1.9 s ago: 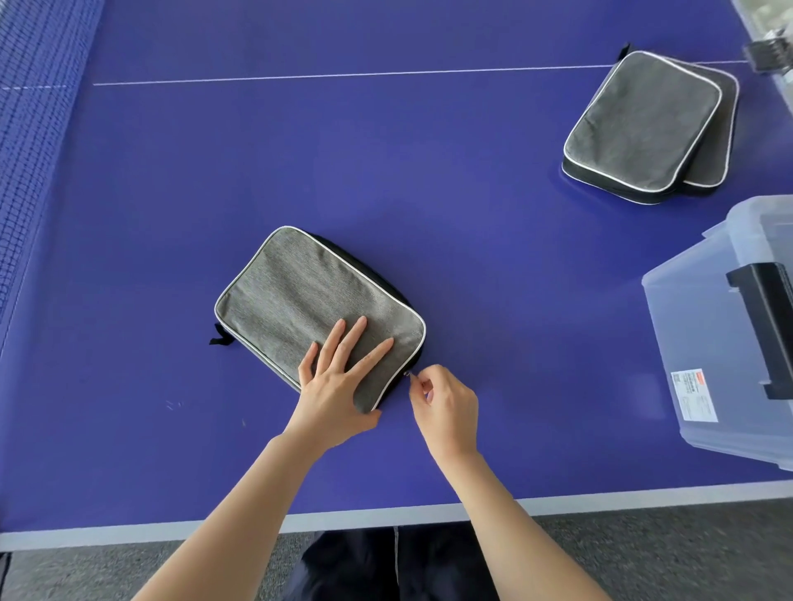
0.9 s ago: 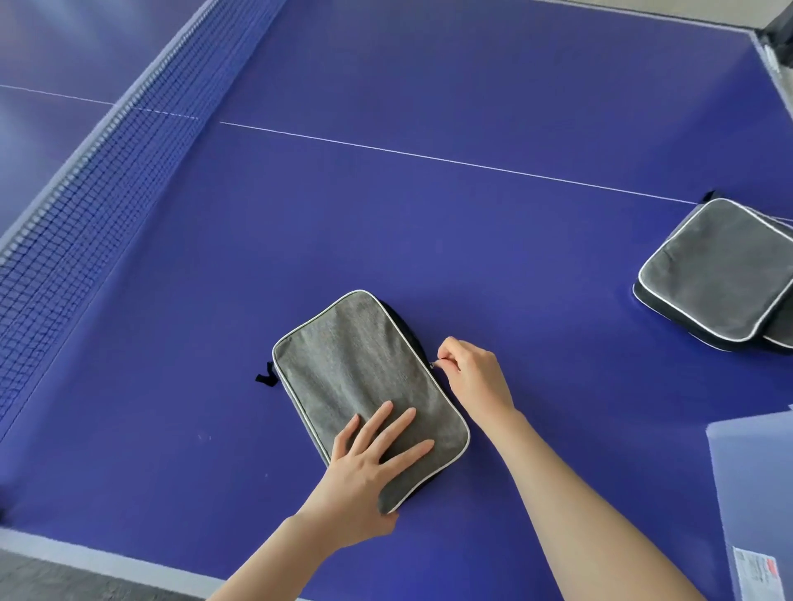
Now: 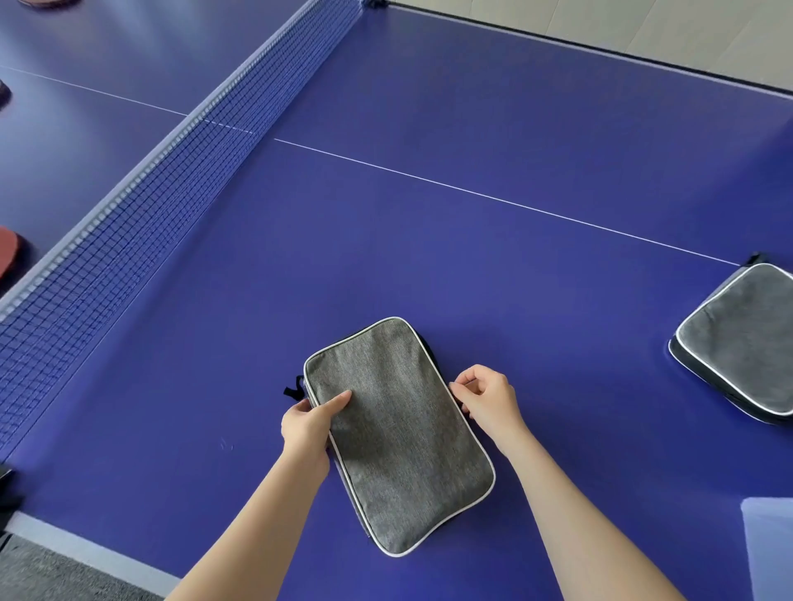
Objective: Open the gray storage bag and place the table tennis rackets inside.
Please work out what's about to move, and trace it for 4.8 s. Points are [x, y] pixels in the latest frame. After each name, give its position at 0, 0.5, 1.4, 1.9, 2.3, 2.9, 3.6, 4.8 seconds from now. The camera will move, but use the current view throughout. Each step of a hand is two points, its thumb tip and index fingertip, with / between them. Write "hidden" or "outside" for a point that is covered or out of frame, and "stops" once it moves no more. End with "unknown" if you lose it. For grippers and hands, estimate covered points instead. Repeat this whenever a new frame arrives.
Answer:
gray storage bag with white piping: [398, 431] [416, 425] [491, 499] [517, 524] [503, 539] [550, 559] [404, 584] [79, 398]
left hand: [352, 393]/[331, 397] [368, 387]/[339, 372] [420, 461]/[406, 391] [468, 435]/[462, 380] [473, 428]/[468, 379] [469, 417]/[456, 362] [348, 443]/[329, 389] [120, 369]/[124, 350]
right hand: [453, 385]/[457, 390] [484, 386]/[475, 380] [609, 408]/[603, 427] [550, 363]/[554, 390] [502, 373]/[504, 389] [594, 428]/[637, 395] [450, 450]/[461, 416] [177, 393]/[209, 383]

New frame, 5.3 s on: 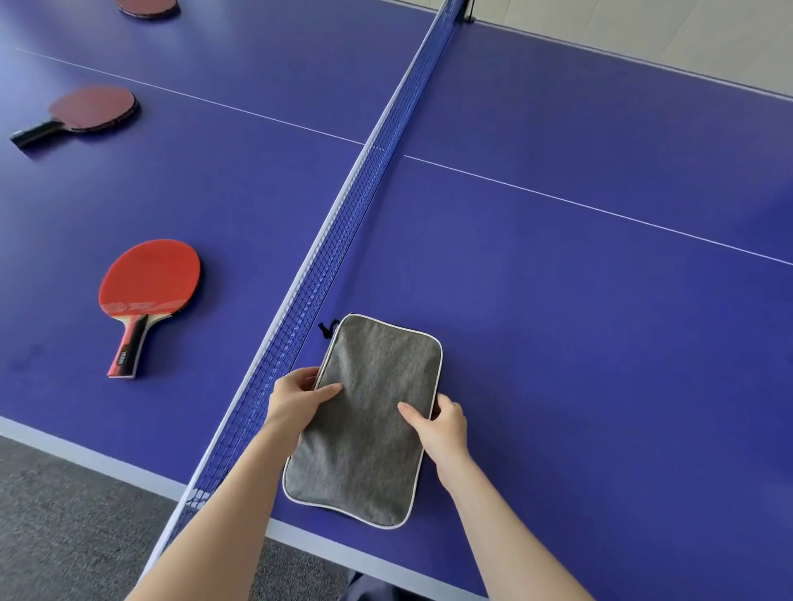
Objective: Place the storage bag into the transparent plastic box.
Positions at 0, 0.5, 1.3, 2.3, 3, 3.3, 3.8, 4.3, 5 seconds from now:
gray storage bag with white piping: [365, 419] [375, 387] stops
left hand: [342, 387]/[330, 374] [366, 383]/[344, 340] [601, 392]/[589, 327] outside outside outside outside outside outside
right hand: [395, 403]/[413, 402] [427, 404]/[455, 376] [653, 412]/[687, 367] outside outside outside outside outside outside

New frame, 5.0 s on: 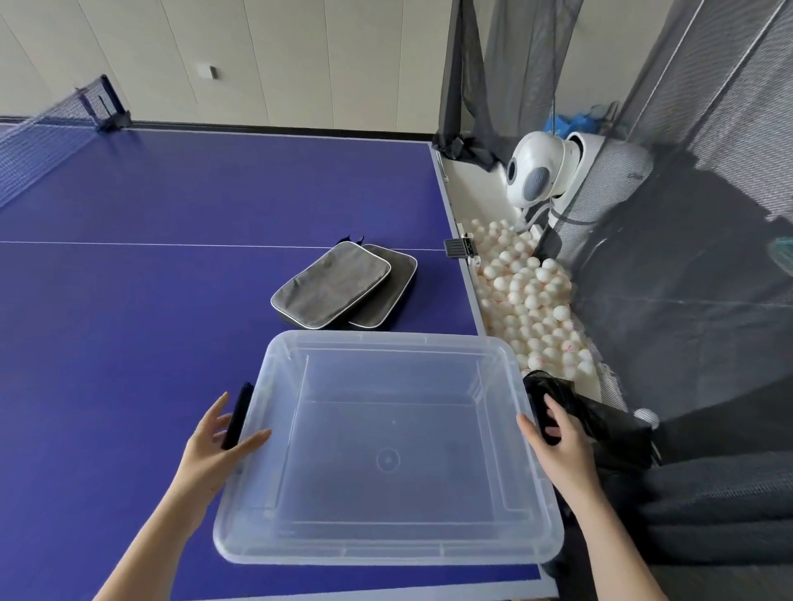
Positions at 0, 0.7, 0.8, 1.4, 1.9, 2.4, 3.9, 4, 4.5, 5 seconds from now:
transparent plastic box lid: [390, 440] [393, 441] [395, 432] [323, 357] [194, 303] [108, 253] [189, 293] stops
left hand: [276, 430]/[237, 389] [284, 433]/[255, 394] [281, 427]/[258, 391] [190, 380]/[173, 353] [35, 317]/[27, 297] outside [111, 292]/[105, 286] [111, 294]/[104, 287] [88, 307]/[73, 284] outside
right hand: [519, 421]/[542, 398] [499, 435]/[529, 401] [501, 427]/[532, 393] [430, 338]/[459, 308] [293, 285]/[317, 275] [188, 245]/[233, 237] [246, 291]/[271, 287] [243, 292]/[271, 282] [201, 300]/[226, 275] [77, 366]/[101, 330]

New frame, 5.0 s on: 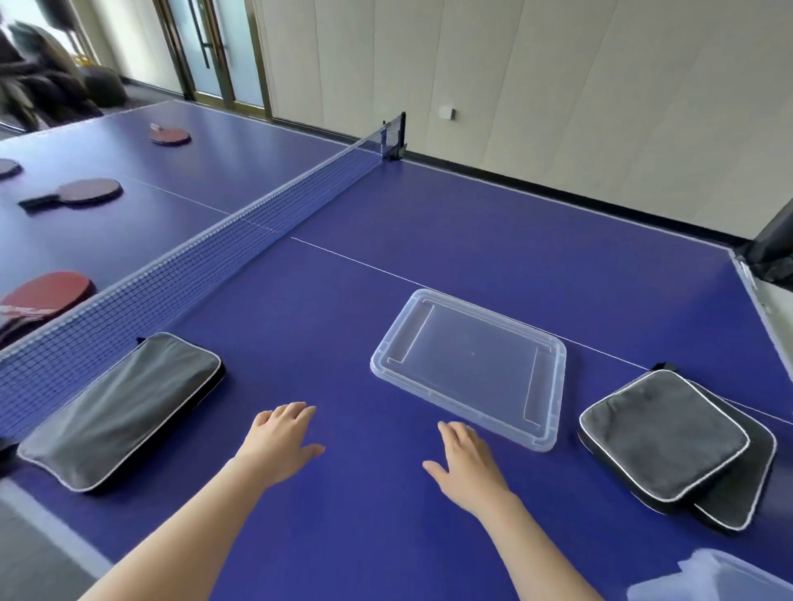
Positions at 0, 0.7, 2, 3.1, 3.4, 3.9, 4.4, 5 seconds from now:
gray storage bag with white piping: [124, 409] [124, 409] [132, 419] [142, 402] [185, 479] outside outside outside
left hand: [326, 434]/[315, 391] [27, 557]/[10, 503] [115, 391]/[110, 378] [133, 382]/[152, 364] [179, 447]/[203, 412] outside outside outside
right hand: [425, 451]/[442, 410] [199, 498]/[229, 441] [139, 407]/[203, 405] [158, 407]/[223, 403] [212, 490]/[290, 494] outside unknown

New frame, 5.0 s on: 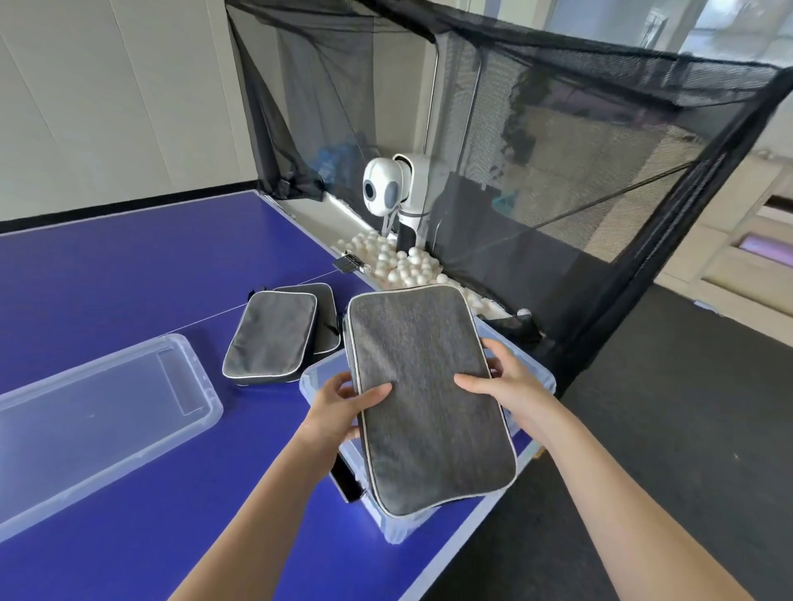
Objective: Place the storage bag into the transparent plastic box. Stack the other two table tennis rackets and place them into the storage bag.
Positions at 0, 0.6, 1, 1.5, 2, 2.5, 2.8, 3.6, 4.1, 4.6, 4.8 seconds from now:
gray storage bag with white piping: [428, 397] [422, 321] [452, 309] [456, 352] [432, 399] [434, 409] [435, 409] [439, 411] [439, 411] hidden hidden
left hand: [395, 386]/[373, 375] [395, 352]/[374, 352] [396, 360]/[381, 361] [410, 403]/[370, 397] [400, 447]/[359, 447] [403, 454]/[363, 455] [402, 451]/[358, 453] [346, 376]/[293, 366] outside outside unknown
right hand: [452, 374]/[468, 341] [472, 333]/[465, 324] [478, 313]/[457, 312] [472, 335]/[462, 328] [447, 379]/[446, 376] [450, 394]/[450, 389] [450, 391]/[453, 385] [374, 346]/[361, 321] [280, 532]/[239, 498] outside outside

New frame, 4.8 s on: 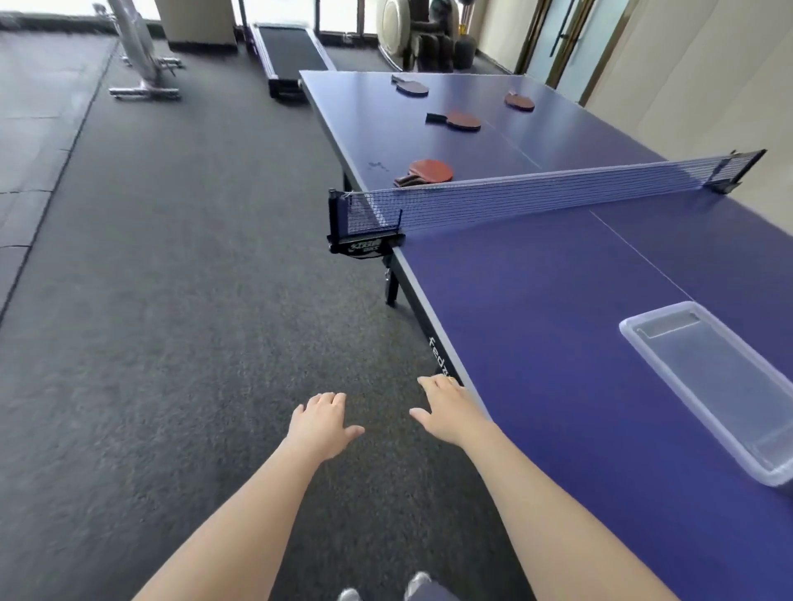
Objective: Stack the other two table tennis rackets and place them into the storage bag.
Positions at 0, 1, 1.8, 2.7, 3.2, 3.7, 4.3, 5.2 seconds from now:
bright red racket with red-black handle: [429, 172] [429, 172] [429, 172] [429, 172] [428, 173] [434, 157] [456, 135] [440, 130]
dark red racket with black handle: [460, 121] [460, 121] [460, 121] [460, 121] [460, 121] [460, 121] [460, 121] [428, 120]
left hand: [364, 422]/[342, 390] [273, 256]/[257, 246] [271, 176]/[269, 171] [354, 130]/[360, 127] [373, 125]/[381, 124] [392, 124]/[397, 123] [432, 119]/[435, 115] [399, 123]/[394, 116]
right hand: [411, 404]/[421, 374] [300, 255]/[310, 245] [286, 184]/[302, 183] [383, 157]/[399, 162] [400, 175]/[411, 185] [408, 161]/[408, 161] [429, 141]/[427, 140] [413, 135]/[412, 133]

